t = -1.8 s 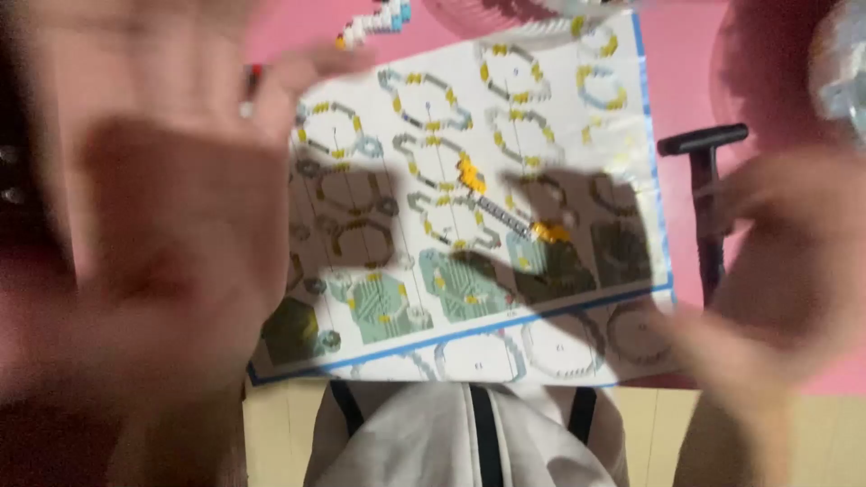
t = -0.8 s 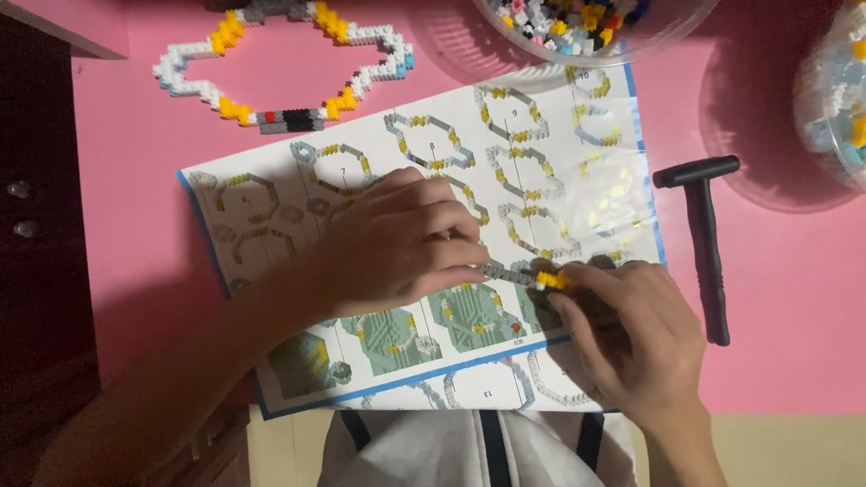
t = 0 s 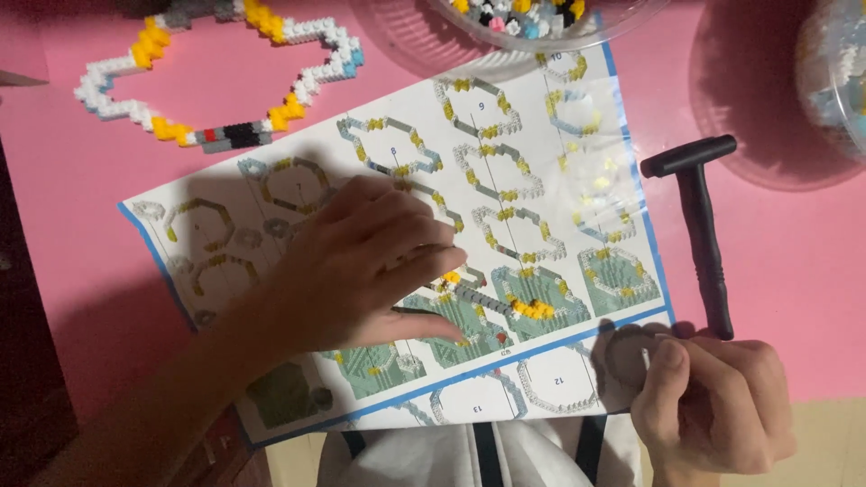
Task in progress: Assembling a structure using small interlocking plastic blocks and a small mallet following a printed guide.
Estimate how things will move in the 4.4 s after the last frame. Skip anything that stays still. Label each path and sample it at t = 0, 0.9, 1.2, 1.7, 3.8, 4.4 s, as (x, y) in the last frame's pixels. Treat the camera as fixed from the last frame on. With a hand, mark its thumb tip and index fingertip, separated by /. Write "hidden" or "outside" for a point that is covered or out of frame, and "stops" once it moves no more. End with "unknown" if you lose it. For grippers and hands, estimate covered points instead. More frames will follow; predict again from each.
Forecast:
grey block strip with yellow ends: (483, 299) (486, 316) (498, 363) (449, 363) (428, 311) (443, 302)
left hand: (469, 337)/(453, 262) (477, 319)/(468, 318) (485, 357)/(473, 350) (497, 405)/(514, 358) (452, 331)/(477, 362) (470, 322)/(507, 328)
right hand: (675, 332)/(667, 351) (658, 325)/(654, 339) (539, 365)/(539, 371) (521, 384)/(515, 372) unknown

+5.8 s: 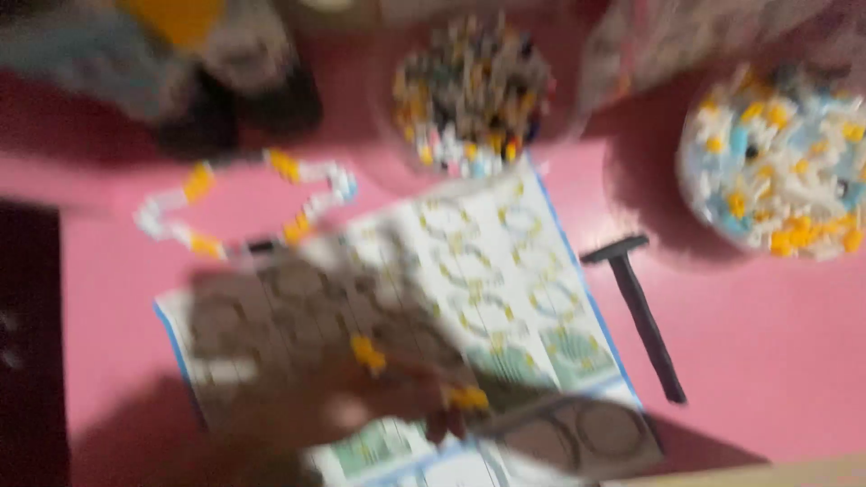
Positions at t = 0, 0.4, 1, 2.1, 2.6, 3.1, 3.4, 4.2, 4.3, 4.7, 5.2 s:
grey block strip with yellow ends: (414, 380) (409, 371) (402, 375) (399, 364) (405, 363) (403, 362) (403, 372) (401, 369) (402, 358) (396, 367) (391, 366)
left hand: (436, 388)/(460, 408) (436, 386)/(465, 404) (431, 379)/(455, 426) (421, 368)/(452, 381) (426, 370)/(450, 402) (420, 376)/(455, 384) (422, 378)/(457, 387) (426, 373)/(453, 405) (429, 372)/(444, 418) (436, 367)/(469, 383) (442, 379)/(451, 396)

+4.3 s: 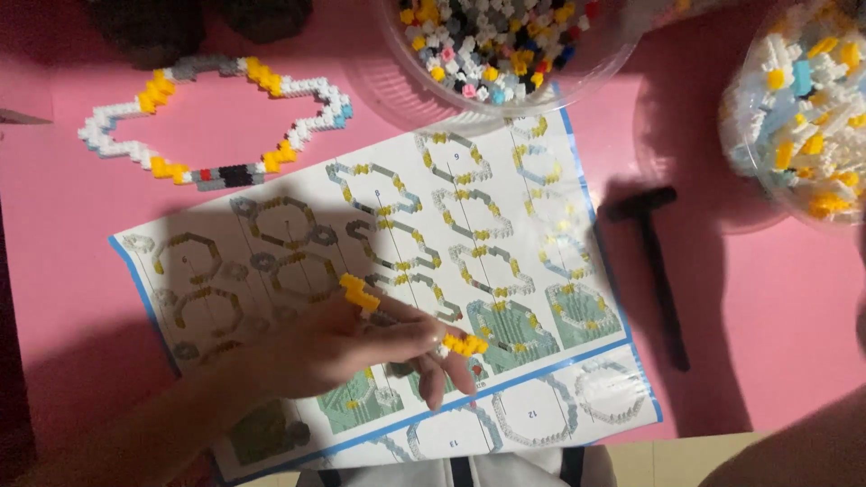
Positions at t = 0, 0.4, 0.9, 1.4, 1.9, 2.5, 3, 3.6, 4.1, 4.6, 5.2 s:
grey block strip with yellow ends: (407, 326) (399, 336) (395, 334) (392, 333) (396, 345) (401, 363) stops
small white block: hidden hidden (521, 387) (514, 394) (487, 387) (485, 387) (492, 393) (495, 383) (501, 378) (497, 372) (495, 366)
left hand: (438, 342)/(453, 391) (445, 337)/(479, 354) (450, 349)/(459, 368) (439, 341)/(463, 347) (449, 359)/(459, 384) (462, 390)/(470, 397) (454, 372)/(473, 390) (457, 376)/(479, 388) (455, 375)/(482, 384) (452, 373)/(481, 377) (451, 378)/(476, 383)
right hand: (752, 363)/(770, 368) (502, 479)/(482, 462) (526, 398)/(507, 382) (503, 413)/(510, 387) (479, 409)/(492, 380) (482, 399)/(482, 375) (498, 401)/(498, 384) (502, 384)/(493, 373) (513, 376)/(504, 368) (509, 375)/(503, 365) (501, 373)/(499, 367)

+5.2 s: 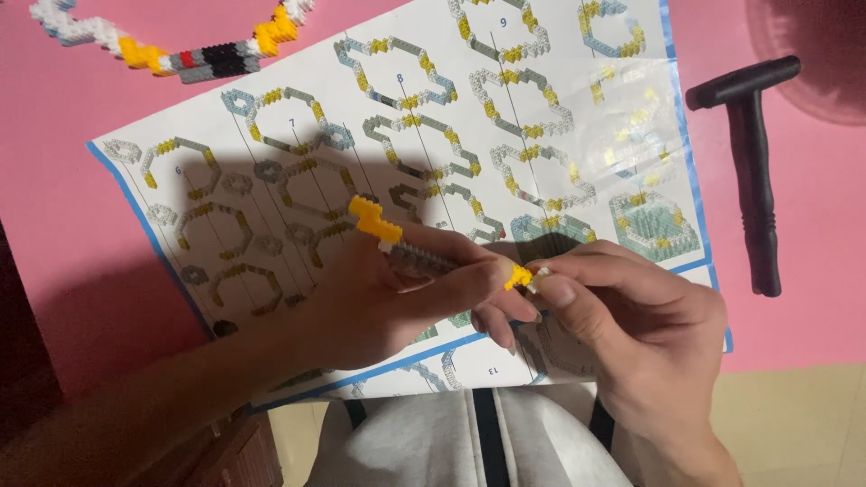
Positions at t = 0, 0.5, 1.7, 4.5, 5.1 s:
grey block strip with yellow ends: (433, 261) (428, 275) (441, 275) (482, 212) (480, 212)
small white block: (540, 276) (537, 283) (546, 305) hidden (597, 234)
left hand: (494, 282)/(521, 291) (500, 294)/(516, 306) (506, 297)/(526, 308) (478, 221)/(479, 220) (479, 231)/(481, 221)
right hand: (547, 284)/(544, 277) (542, 294)/(539, 287) (548, 310)/(552, 305) (847, 209)/(797, 206) (601, 250)/(610, 223)

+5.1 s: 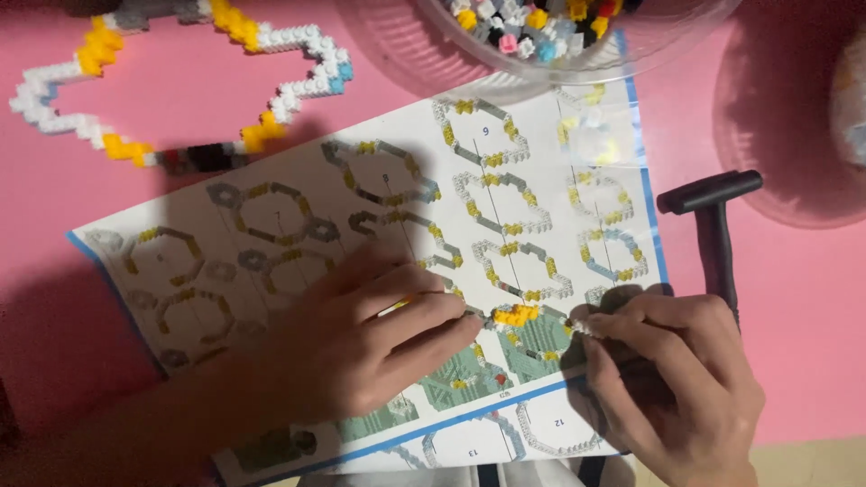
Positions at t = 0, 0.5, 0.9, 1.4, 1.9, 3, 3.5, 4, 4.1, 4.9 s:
small white block: (579, 326) (563, 331) (537, 319) (542, 320) (540, 317) stops
left hand: (466, 331)/(468, 323) (482, 421)/(519, 325) (488, 413)/(517, 313) (488, 386)/(524, 325) (470, 390)/(515, 313) (467, 391)/(515, 313) (468, 390)/(515, 313) (473, 389)/(513, 313) (472, 390)/(508, 313) (470, 385)/(520, 316)
right hand: (584, 342)/(592, 317) (570, 338)/(576, 326) (543, 332)/(551, 316) (547, 331)/(553, 311) (553, 326)/(555, 315) (552, 323)/(551, 314) (543, 320)/(553, 323) (537, 316)/(553, 320) (537, 316)/(552, 318) (708, 332)/(758, 304)

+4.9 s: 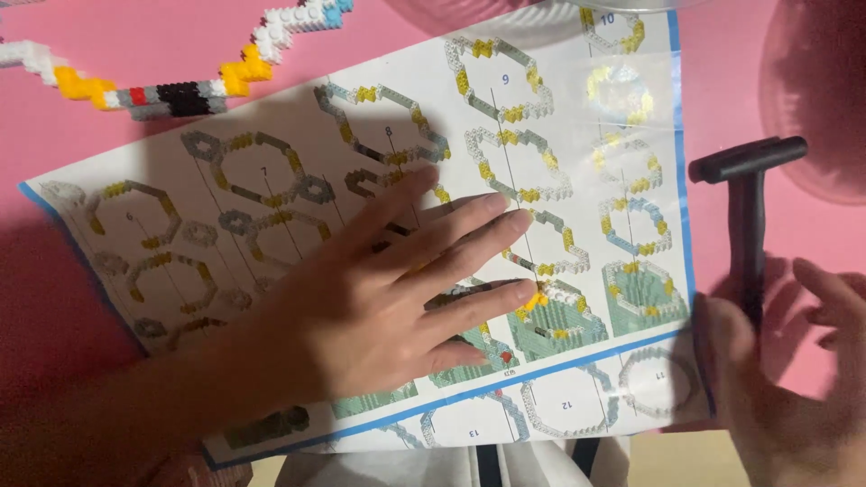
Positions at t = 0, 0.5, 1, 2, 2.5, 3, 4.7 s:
grey block strip with yellow ends: (467, 285) (460, 287) (457, 287) (459, 283) (462, 284) (457, 287) (405, 283)
small black mallet: (747, 243) (755, 318) (610, 399) (614, 373) (622, 375) (793, 322) (710, 291)
left hand: (476, 360)/(535, 289) (485, 366)/(529, 287) (483, 370)/(529, 277) (487, 367)/(532, 279) (482, 372)/(525, 281) (474, 351)/(518, 284) (459, 305)/(458, 286)
right hand: (726, 313)/(782, 285) (785, 388)/(785, 396) (645, 459)/(657, 438) (657, 450)/(663, 430) (687, 452)/(676, 486) (796, 390)/(792, 401) unknown

